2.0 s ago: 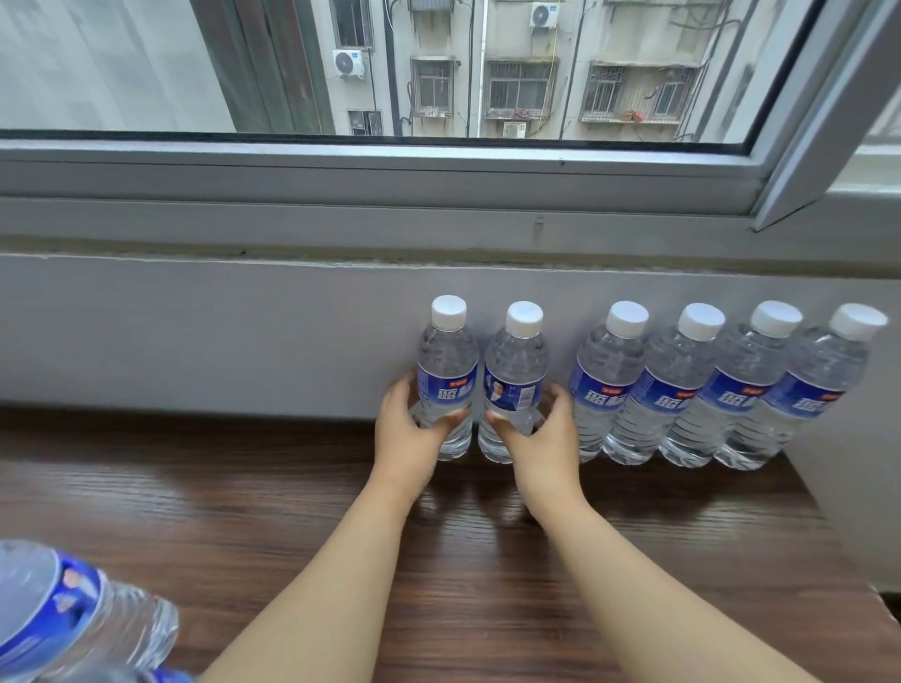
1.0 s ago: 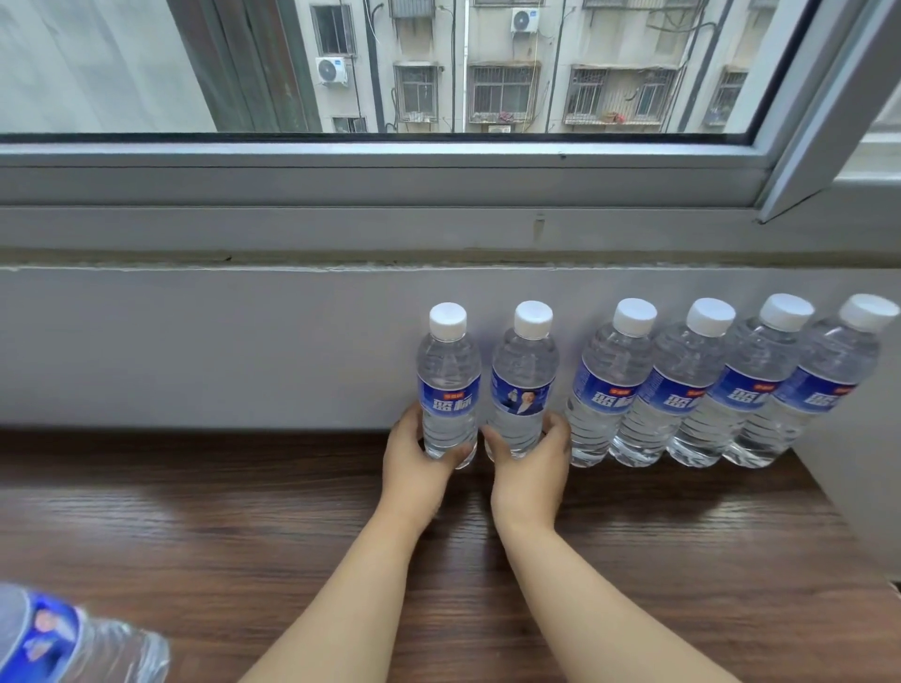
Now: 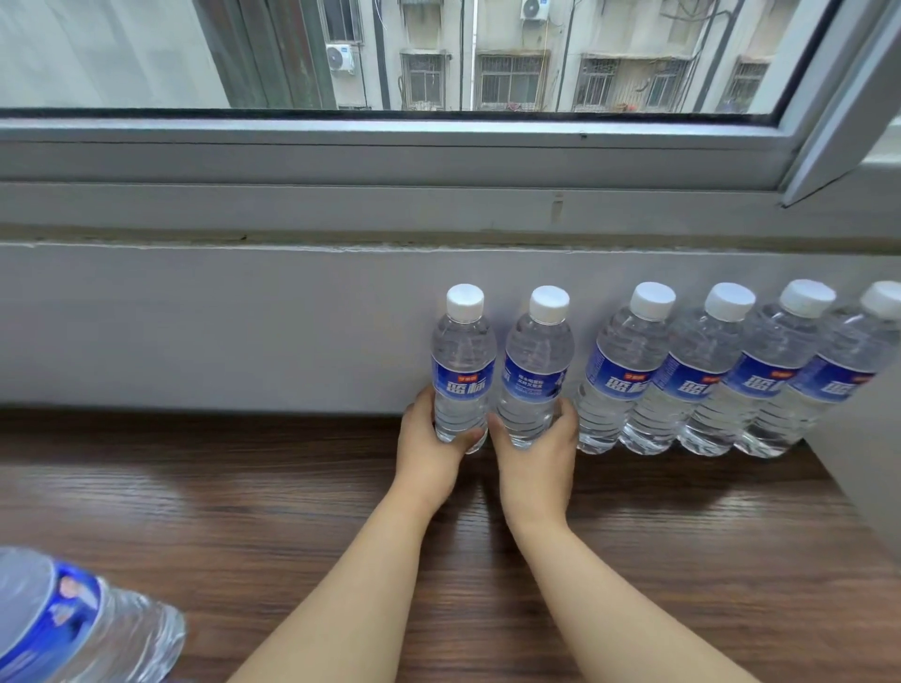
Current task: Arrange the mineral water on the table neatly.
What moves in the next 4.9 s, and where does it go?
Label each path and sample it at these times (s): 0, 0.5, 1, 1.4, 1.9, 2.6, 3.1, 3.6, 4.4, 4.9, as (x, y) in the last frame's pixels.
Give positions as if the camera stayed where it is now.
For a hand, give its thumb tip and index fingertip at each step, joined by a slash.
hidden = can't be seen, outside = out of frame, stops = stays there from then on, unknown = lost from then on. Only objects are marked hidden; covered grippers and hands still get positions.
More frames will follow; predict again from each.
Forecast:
clear water bottle with blue label: (463, 373) (462, 373) (464, 374) (463, 374) (480, 372) (492, 370) stops
clear water bottle with blue label: (534, 373) (531, 374) (535, 373) (534, 371) (543, 374) (555, 368) stops
left hand: (486, 431)/(471, 393) (484, 432)/(469, 388) (482, 435)/(471, 392) (481, 434)/(449, 393) (492, 433)/(463, 391) (503, 431)/(473, 391) (502, 431)/(476, 388) (467, 499)/(452, 474) outside outside
right hand: (489, 415)/(550, 393) (507, 427)/(539, 387) (511, 428)/(552, 392) (502, 431)/(549, 408) (512, 437)/(555, 408) (527, 437)/(570, 409) (527, 430)/(570, 408) (558, 483)/(561, 464) outside outside

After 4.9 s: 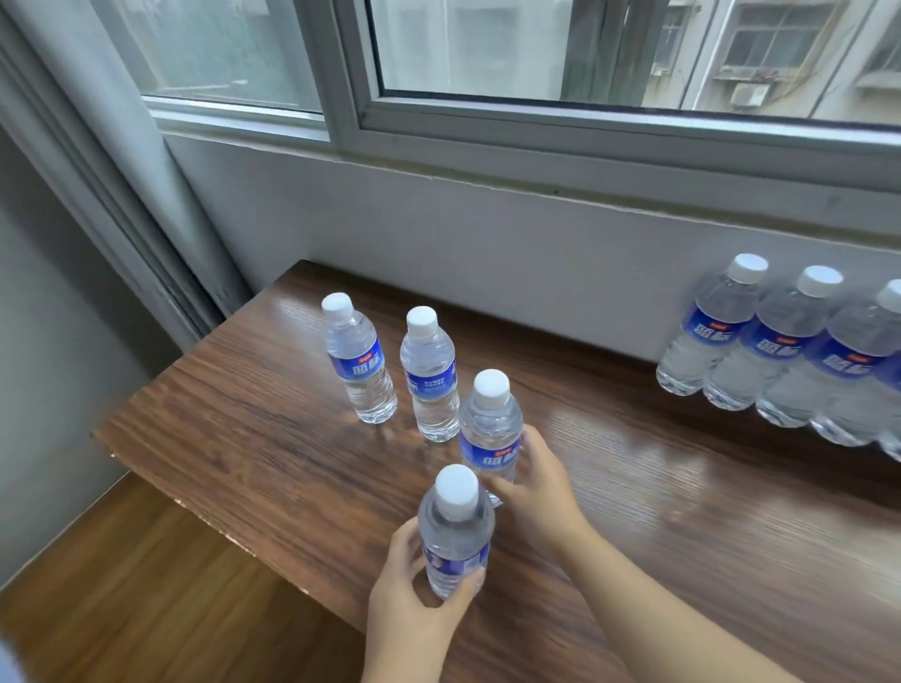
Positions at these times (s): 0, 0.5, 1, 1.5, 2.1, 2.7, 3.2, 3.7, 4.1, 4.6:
clear water bottle with blue label: (456, 542) (512, 414) (569, 320) (584, 308) (596, 297) stops
clear water bottle with blue label: (491, 442) (603, 375) (652, 321) (650, 318) stops
left hand: (488, 583)/(443, 522) (534, 454)/(508, 401) (588, 347)/(561, 315) (601, 333)/(571, 304) (612, 320)/(579, 294) (606, 341)/(582, 311) (610, 337)/(599, 317) (614, 341)/(583, 316) (600, 347)/(585, 314) (603, 351)/(584, 316)
right hand: (471, 476)/(489, 428) (574, 396)/(605, 367) (625, 339)/(657, 318) (622, 328)/(658, 313) (621, 337)/(653, 324) (623, 339)/(658, 324) (622, 339)/(655, 324) (624, 340)/(658, 327) stops

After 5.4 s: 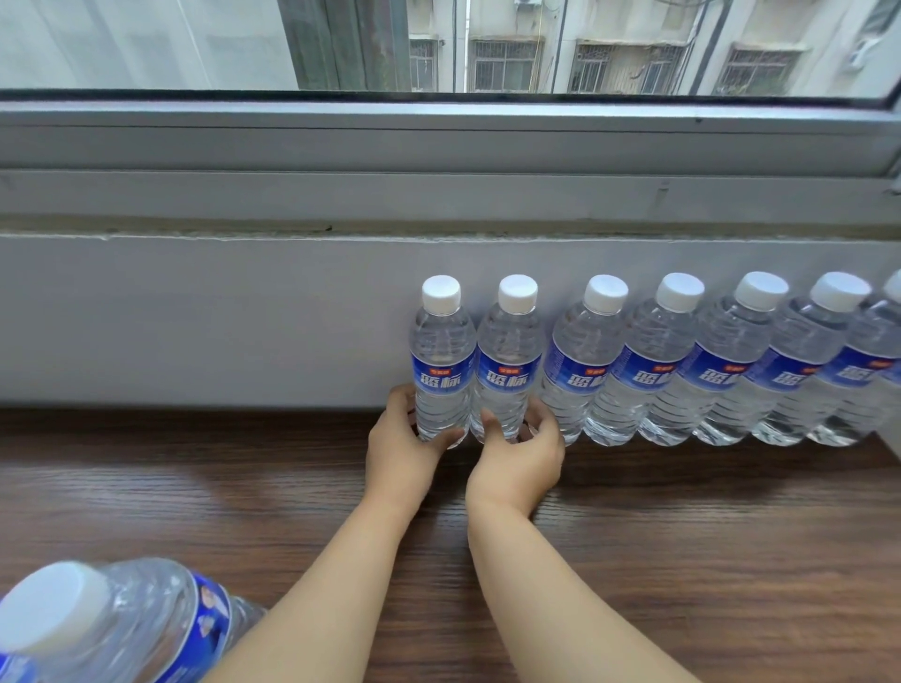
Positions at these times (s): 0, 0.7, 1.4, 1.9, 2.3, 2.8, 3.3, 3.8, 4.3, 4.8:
clear water bottle with blue label: (14, 669) (14, 669) (14, 669) (14, 669) outside (19, 639) (175, 479) (277, 398) (309, 370) (315, 370)
clear water bottle with blue label: (162, 631) (162, 631) (162, 631) (162, 631) (168, 637) (189, 630) (311, 460) (347, 386) (370, 371) (380, 373)
left hand: (463, 433)/(429, 389) (467, 430)/(426, 386) (451, 611)/(460, 601) outside outside (69, 678)/outside (193, 532)/(164, 481) (295, 435)/(275, 387) (329, 403)/(308, 358) (331, 426)/(301, 383)
right hand: (487, 412)/(527, 395) (492, 417)/(531, 399) (527, 511)/(532, 491) outside/(371, 628) outside/(179, 637) (120, 675)/(187, 627) (252, 494)/(295, 460) (312, 415)/(331, 390) (328, 393)/(360, 358) (342, 424)/(390, 411)

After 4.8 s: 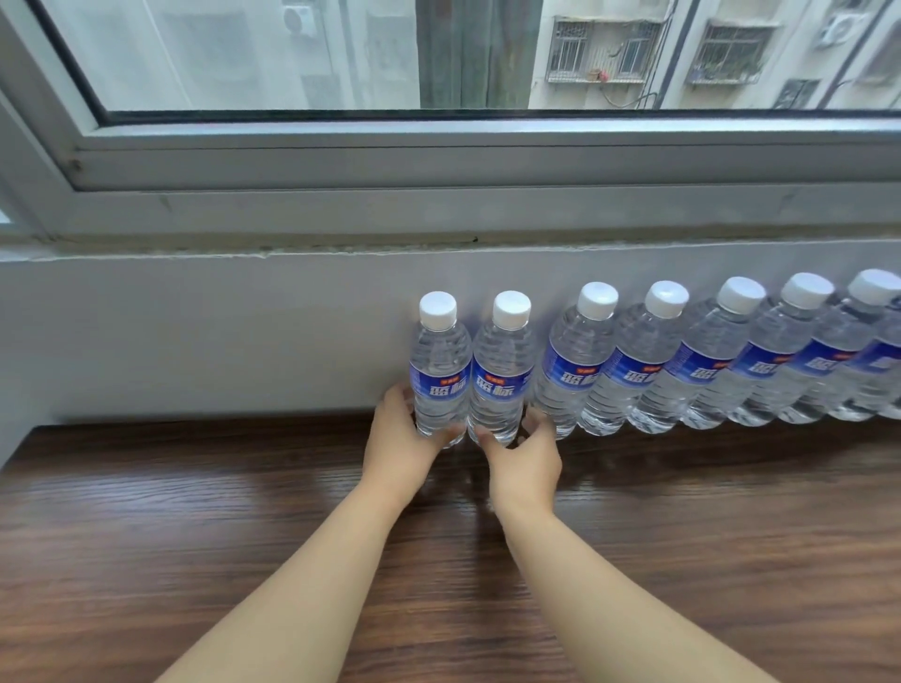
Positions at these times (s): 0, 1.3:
right hand: (474, 422)/(513, 408) (493, 417)/(523, 406)

